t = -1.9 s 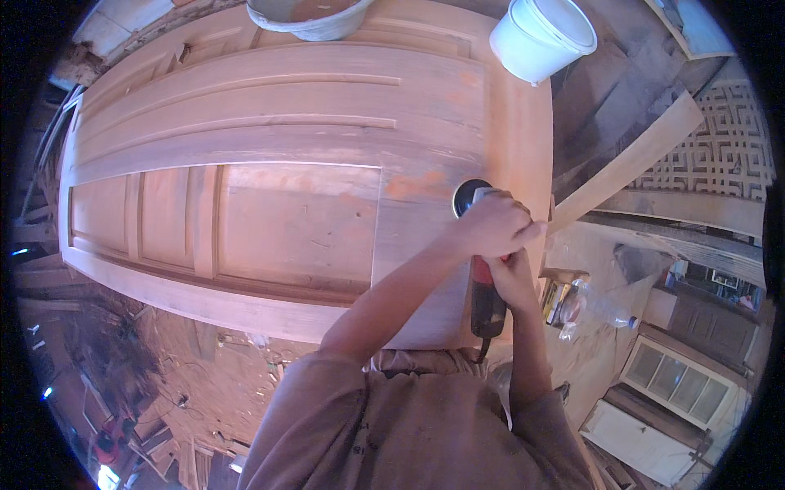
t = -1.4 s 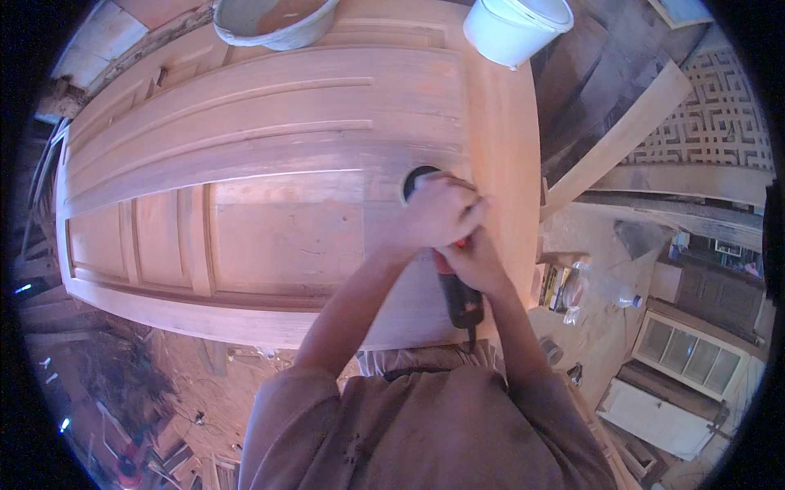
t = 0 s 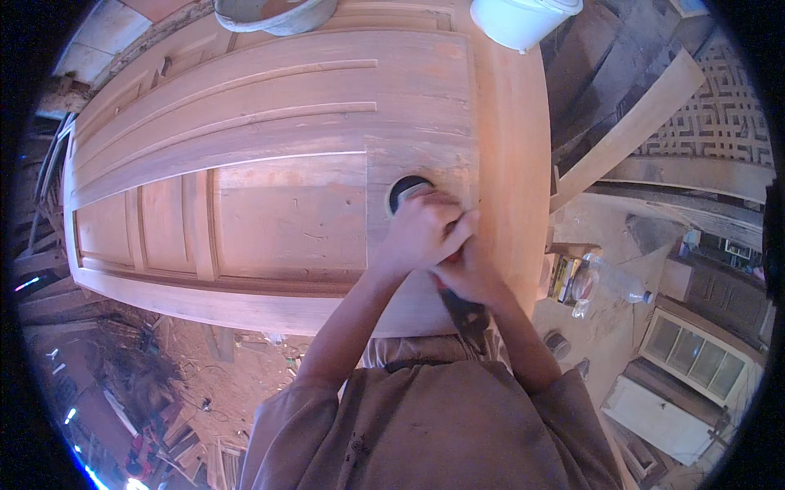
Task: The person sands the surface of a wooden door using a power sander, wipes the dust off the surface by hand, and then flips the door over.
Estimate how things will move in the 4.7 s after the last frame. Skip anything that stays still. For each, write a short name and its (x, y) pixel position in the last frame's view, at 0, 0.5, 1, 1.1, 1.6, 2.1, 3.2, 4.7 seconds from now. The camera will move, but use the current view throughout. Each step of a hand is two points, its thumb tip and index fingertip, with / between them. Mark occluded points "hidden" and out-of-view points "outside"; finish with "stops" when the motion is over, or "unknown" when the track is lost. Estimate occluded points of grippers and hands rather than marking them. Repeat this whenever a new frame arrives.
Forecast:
red and black corded power sander: (443, 267) (417, 204) (474, 174) (479, 165) (395, 127) (471, 111) (484, 82) (508, 300)
left hand: (474, 219)/(450, 227) (440, 140)/(425, 153) (520, 121)/(493, 133) (525, 114)/(499, 125) (423, 57)/(410, 78) (518, 59)/(490, 71) (528, 32)/(504, 44) (519, 276)/(501, 281)
right hand: (429, 254)/(441, 237) (393, 186)/(409, 187) (464, 151)/(470, 146) (471, 142)/(476, 139) (368, 102)/(387, 110) (462, 80)/(468, 81) (473, 52)/(478, 59) (502, 313)/(496, 288)

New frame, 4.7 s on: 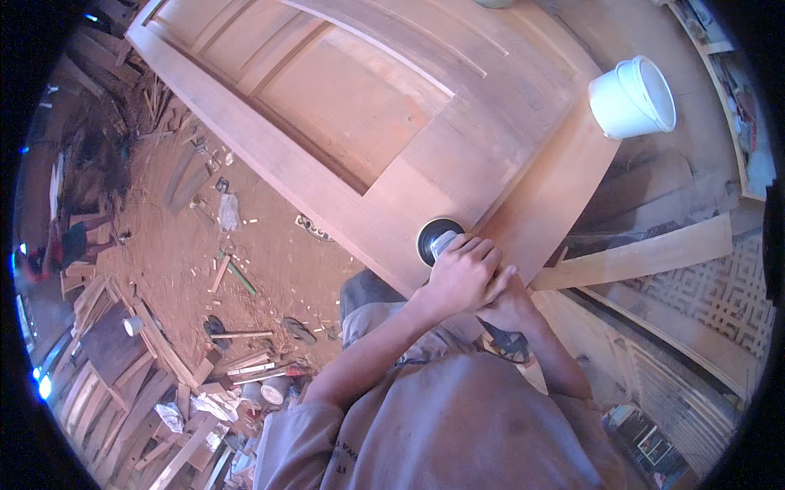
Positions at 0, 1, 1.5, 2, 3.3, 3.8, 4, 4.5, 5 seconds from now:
red and black corded power sander: (481, 292) (559, 180) (590, 128) (553, 147) (462, 225) (533, 150) (548, 127) (563, 93) (514, 150)
left hand: (510, 269)/(490, 265) (591, 152)/(576, 151) (623, 97)/(605, 102) (585, 105)/(565, 111) (489, 193)/(470, 195) (572, 119)/(543, 121) (589, 96)/(560, 98) (596, 62)/(571, 65) (551, 110)/(523, 114)
right hand: (464, 305)/(473, 279) (549, 189)/(556, 170) (589, 115)/(589, 114) (546, 141)/(550, 127) (450, 238)/(457, 211) (523, 153)/(529, 136) (543, 129)/(551, 118) (553, 80)/(559, 76) (506, 159)/(511, 140)

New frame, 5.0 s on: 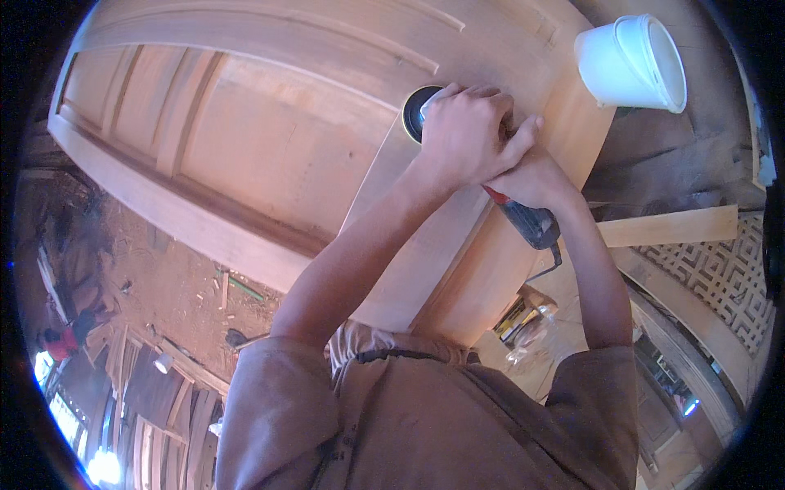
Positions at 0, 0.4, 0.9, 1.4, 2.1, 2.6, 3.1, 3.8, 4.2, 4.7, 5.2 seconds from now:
red and black corded power sander: (489, 174) (433, 250) (416, 315) (506, 228) (584, 106) (554, 173) (472, 303) (429, 366) (424, 371) (291, 322) (471, 292)
left hand: (537, 127)/(497, 130) (464, 217)/(432, 218) (440, 302)/(421, 303) (540, 193)/(519, 190) (623, 68)/(595, 63) (597, 131)/(568, 133) (502, 291)/(479, 289) (461, 375)/(440, 368) (463, 385)/(442, 366) (302, 319)/(292, 307) (406, 387)/(415, 334)
right hand: (480, 180)/(484, 145) (430, 250)/(426, 208) (420, 326)/(430, 312) (501, 240)/(501, 203) (575, 89)/(574, 78) (546, 176)/(551, 146) (471, 312)/(474, 285) (422, 375)/(420, 352) (411, 371)/(426, 352) (284, 322)/(295, 307) (495, 286)/(487, 260)

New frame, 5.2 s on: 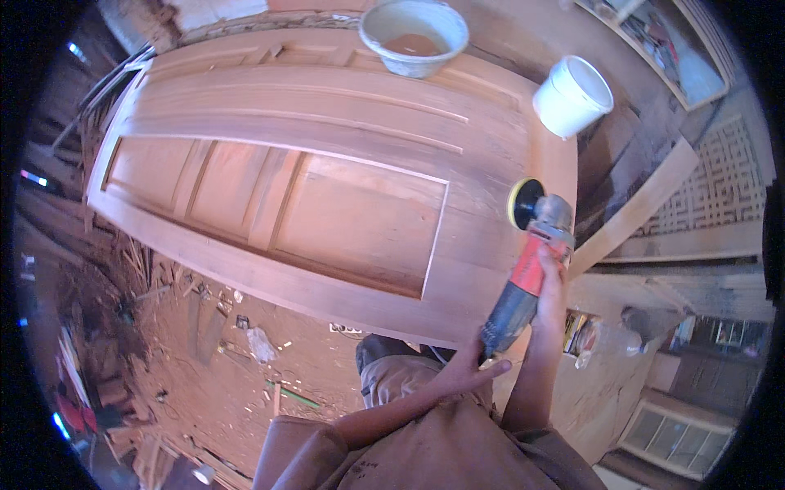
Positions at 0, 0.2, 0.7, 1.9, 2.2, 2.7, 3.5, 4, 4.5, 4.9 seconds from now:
red and black corded power sander: (530, 267) (563, 263) (607, 241) (566, 259) (550, 285) (507, 274) (484, 164) (485, 167) (464, 159) (435, 145)
left hand: (511, 365)/(502, 326) (503, 375)/(498, 347) (362, 417)/(360, 415) (280, 384)/(276, 384) (273, 369)/(267, 367) (287, 411)/(286, 391) (462, 180)/(475, 192) (478, 172)/(498, 187) (455, 165)/(479, 182) (426, 151)/(452, 170)
right hand: (542, 249)/(531, 246) (585, 244)/(567, 242) (632, 220)/(613, 207) (587, 239)/(569, 237) (573, 264)/(559, 259) (521, 255)/(519, 249) (477, 134)/(490, 138) (476, 137)/(494, 141) (450, 129)/(473, 135) (421, 120)/(440, 125)

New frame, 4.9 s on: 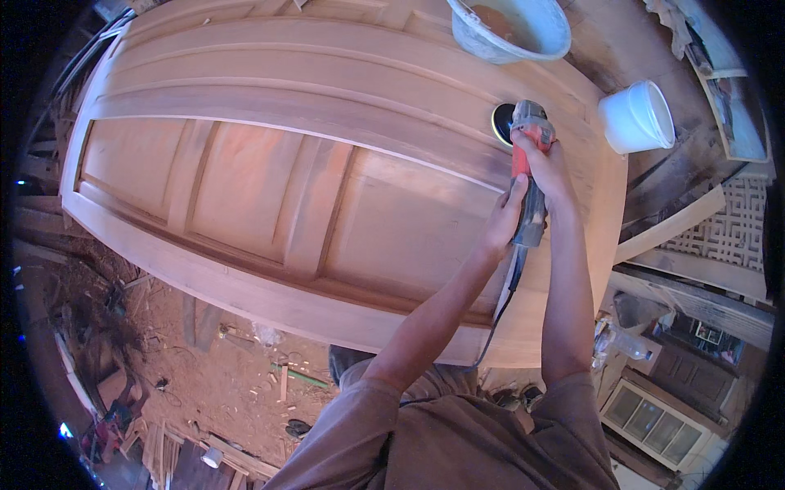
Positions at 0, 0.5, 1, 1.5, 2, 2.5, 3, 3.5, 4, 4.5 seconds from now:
red and black corded power sander: (525, 165) (483, 141) (420, 122) (357, 101) (296, 90) (385, 108) (479, 147) (548, 181) (477, 139) (267, 89)
left hand: (519, 175)/(538, 196) (473, 150)/(502, 169) (406, 134)/(441, 146) (337, 110)/(381, 121) (278, 101)/(314, 96) (365, 118)/(401, 120) (466, 159)/(490, 167) (542, 191)/(552, 208) (464, 147)/(491, 162) (246, 103)/(280, 89)
right hand: (516, 134)/(525, 137) (470, 109)/(483, 114) (402, 90)/(434, 96) (332, 74)/(363, 76) (266, 69)/(295, 68) (361, 83)/(383, 86) (463, 116)/(476, 116) (543, 152)/(549, 153) (461, 107)/(474, 110) (243, 69)/(260, 66)

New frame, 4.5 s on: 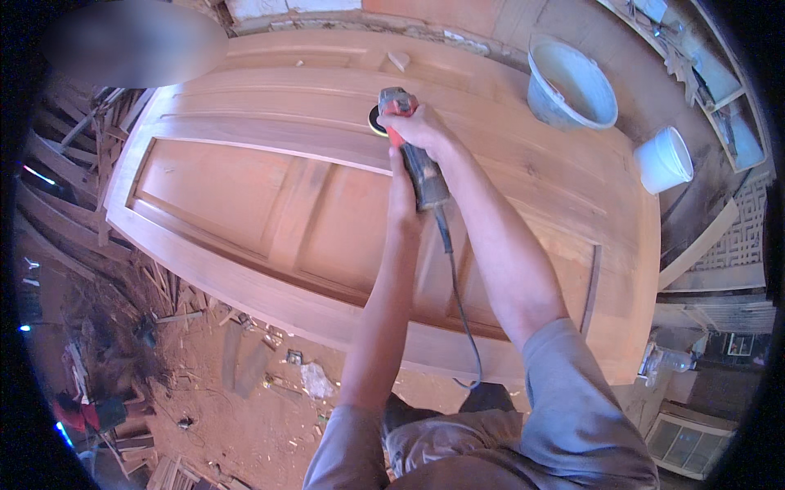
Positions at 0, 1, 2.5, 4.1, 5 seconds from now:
red and black corded power sander: (406, 140) (523, 421) (412, 190) (339, 134) (254, 122)
left hand: (391, 149)/(417, 142) (361, 456)/(362, 444) (326, 328)/(341, 332) (332, 146)/(354, 163) (244, 131)/(264, 138)
right hand: (383, 116)/(394, 117) (559, 417)/(542, 398) (407, 159)/(426, 155) (323, 120)/(343, 116) (241, 114)/(264, 110)

